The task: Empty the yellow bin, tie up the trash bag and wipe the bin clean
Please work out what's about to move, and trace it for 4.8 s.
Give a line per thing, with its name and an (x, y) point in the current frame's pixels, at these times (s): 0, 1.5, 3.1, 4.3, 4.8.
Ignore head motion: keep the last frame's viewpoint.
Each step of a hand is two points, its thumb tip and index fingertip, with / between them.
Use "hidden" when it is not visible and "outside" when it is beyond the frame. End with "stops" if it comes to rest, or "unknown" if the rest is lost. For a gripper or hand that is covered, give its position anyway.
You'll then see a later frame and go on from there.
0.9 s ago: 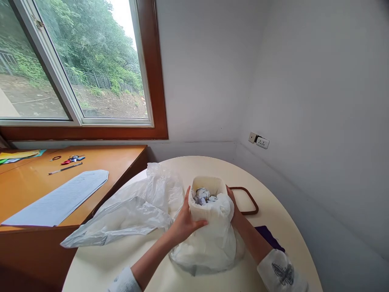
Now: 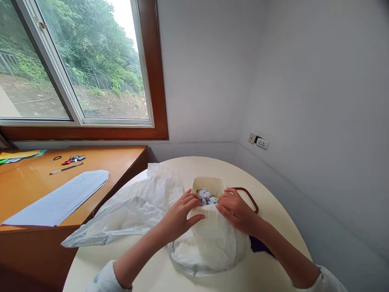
left hand: (204, 216)/(204, 210) (203, 217)/(201, 189) (209, 220)/(204, 196) (193, 188)/(188, 203) (192, 182)/(190, 195)

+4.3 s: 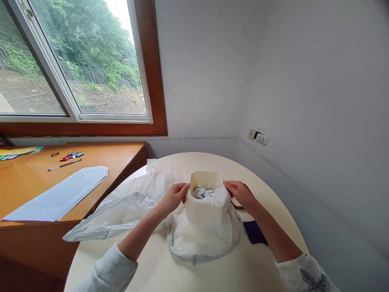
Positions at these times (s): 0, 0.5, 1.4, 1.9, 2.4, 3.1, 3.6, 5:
small pale yellow bin: (206, 203) (205, 200) (203, 200) (205, 204) (208, 209) (209, 213) (210, 210) (207, 207)
white plastic bin liner: (205, 232) (205, 228) (199, 227) (203, 234) (205, 243) (209, 247) (208, 245) (212, 246)
left hand: (192, 183)/(188, 198) (191, 177)/(189, 190) (200, 176)/(201, 167) (196, 176)/(196, 174) (203, 218)/(201, 189) (204, 225)/(198, 198) (202, 214)/(200, 180) (208, 218)/(199, 188)
right hand: (224, 182)/(232, 193) (223, 176)/(231, 186) (212, 205)/(207, 197) (224, 211)/(232, 193) (211, 224)/(227, 200) (210, 227)/(226, 199) unknown

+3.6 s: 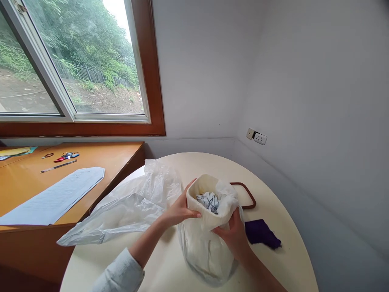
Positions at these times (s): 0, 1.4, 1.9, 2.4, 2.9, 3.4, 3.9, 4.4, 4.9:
left hand: (202, 215)/(199, 180) (208, 219)/(198, 188) (205, 227)/(196, 197) (192, 189)/(195, 178) (201, 178)/(202, 182) (200, 177)/(201, 182) (206, 179)/(203, 181) (205, 180)/(214, 174) (197, 181)/(203, 175)

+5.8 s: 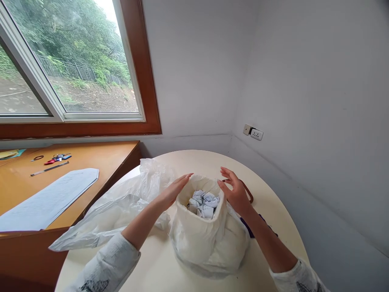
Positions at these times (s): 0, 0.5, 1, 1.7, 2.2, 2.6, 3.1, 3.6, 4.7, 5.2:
small pale yellow bin: (201, 212) (201, 212) (201, 212) (202, 202) (205, 207) (207, 206) stops
white plastic bin liner: (208, 243) (208, 243) (210, 241) (212, 228) (210, 236) (214, 239) stops
brown bin rim ring: (241, 191) (241, 191) (241, 191) (236, 189) (220, 163) (212, 175) (204, 192) (206, 183) (209, 188) (209, 189)
left hand: (190, 175)/(196, 177) (188, 194)/(190, 195) (196, 215)/(193, 212) (200, 211)/(193, 194) (193, 212)/(187, 199) (188, 215)/(186, 184) (193, 209)/(192, 198) (189, 199)/(190, 199) (199, 208)/(201, 209) (199, 209)/(200, 213)
right hand: (220, 181)/(220, 171) (208, 218)/(199, 213) (205, 191)/(200, 190) (242, 201)/(239, 202) (232, 181)/(225, 178) (218, 193)/(210, 190) (221, 208)/(209, 208) (234, 194)/(222, 191) (231, 186)/(221, 184) (231, 189)/(221, 183)

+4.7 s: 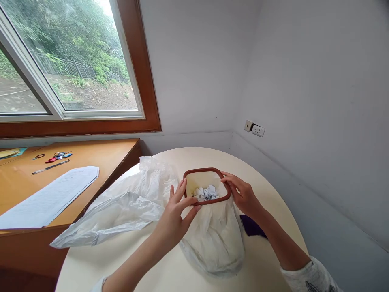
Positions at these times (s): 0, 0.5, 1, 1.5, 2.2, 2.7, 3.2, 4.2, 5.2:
small pale yellow bin: (207, 204) (207, 204) (207, 204) (207, 204) (207, 204) (207, 204) (206, 203) (202, 194) (203, 190)
white plastic bin liner: (213, 238) (213, 238) (213, 238) (213, 238) (213, 238) (213, 238) (211, 238) (202, 226) (199, 220)
brown bin rim ring: (207, 187) (207, 187) (206, 188) (206, 187) (207, 187) (207, 187) (207, 186) (202, 176) (204, 175)
left hand: (197, 206)/(199, 208) (197, 207)/(198, 211) (197, 207)/(199, 210) (196, 207)/(198, 210) (198, 206)/(195, 210) (197, 206)/(193, 210) (196, 203)/(193, 208) (190, 201)/(193, 194) (171, 202)/(174, 198)
right hand: (231, 183)/(221, 182) (230, 187)/(220, 181) (230, 189)/(221, 183) (231, 188)/(221, 184) (231, 187)/(221, 183) (231, 187)/(222, 184) (231, 188)/(221, 184) (222, 188)/(217, 178) (221, 197)/(227, 169)

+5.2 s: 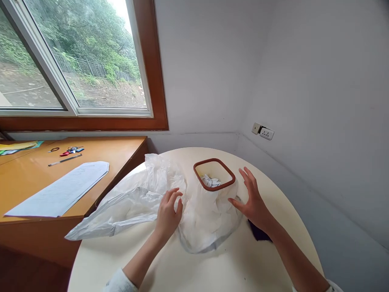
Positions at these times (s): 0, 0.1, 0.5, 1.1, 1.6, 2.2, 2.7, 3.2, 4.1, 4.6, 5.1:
small pale yellow bin: (213, 190) (213, 190) (213, 190) (190, 163) (185, 162) stops
white plastic bin liner: (208, 219) (208, 219) (208, 219) (192, 187) (188, 183) stops
brown bin rim ring: (215, 174) (215, 174) (214, 174) (191, 152) (184, 151) stops
purple cloth: (260, 231) (260, 231) (260, 231) (260, 231) (260, 231) (261, 228) (222, 192) (178, 200) stops
left hand: (180, 200)/(184, 196) (178, 199)/(180, 194) (172, 202)/(172, 192) (165, 205)/(167, 196) (164, 204)/(167, 197) (168, 205)/(173, 202) (163, 205)/(166, 202) (162, 205)/(164, 206) (169, 229)/(170, 232) (171, 276)/(182, 239) (173, 277)/(184, 240)
right hand: (231, 198)/(239, 171) (230, 197)/(233, 171) (227, 189)/(223, 185) (197, 164)/(194, 160) (213, 175)/(209, 166) (262, 234)/(258, 222) (221, 194)/(218, 189) (193, 207)/(189, 205) (220, 225)/(223, 233) (215, 272)/(205, 236) (213, 272)/(203, 240)

